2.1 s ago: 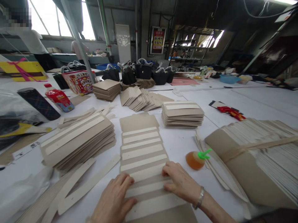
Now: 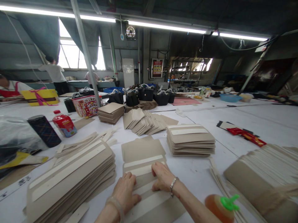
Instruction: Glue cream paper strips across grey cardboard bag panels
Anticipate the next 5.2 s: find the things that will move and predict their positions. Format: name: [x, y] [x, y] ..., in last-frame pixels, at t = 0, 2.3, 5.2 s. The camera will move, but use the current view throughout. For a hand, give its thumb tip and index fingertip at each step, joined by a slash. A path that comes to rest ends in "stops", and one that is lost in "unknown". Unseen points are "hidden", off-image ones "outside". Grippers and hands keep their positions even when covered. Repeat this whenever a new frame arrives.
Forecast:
bunch of grey panels with cream strips: [147, 189] [156, 197] [191, 133]
bunch of cream paper strips: [74, 216] hidden outside
right hand: [153, 193]/[153, 177] [185, 192]/[180, 177] unknown

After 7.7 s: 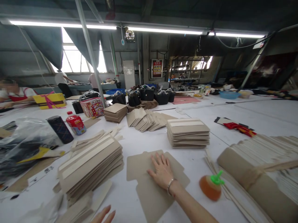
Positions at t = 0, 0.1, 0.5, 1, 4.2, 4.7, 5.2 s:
plain grey cardboard panel: [161, 185] [163, 188] [160, 190] [157, 196] [158, 218] outside outside
right hand: [148, 172]/[152, 157] [154, 179]/[158, 164] [170, 172]/[175, 160] [170, 191]/[174, 177] outside unknown

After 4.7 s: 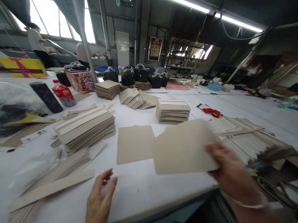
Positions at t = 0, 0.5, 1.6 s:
plain grey cardboard panel: [160, 175] [193, 199] [179, 210]
left hand: [117, 180]/[112, 171] [117, 187]/[115, 176] [172, 218]/[171, 217]

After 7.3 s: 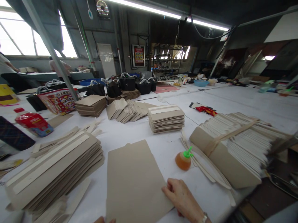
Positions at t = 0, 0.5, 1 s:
plain grey cardboard panel: [136, 189] [137, 193] [138, 198]
right hand: [165, 185]/[170, 195] [191, 171]/[195, 163] [187, 169]/[188, 159]

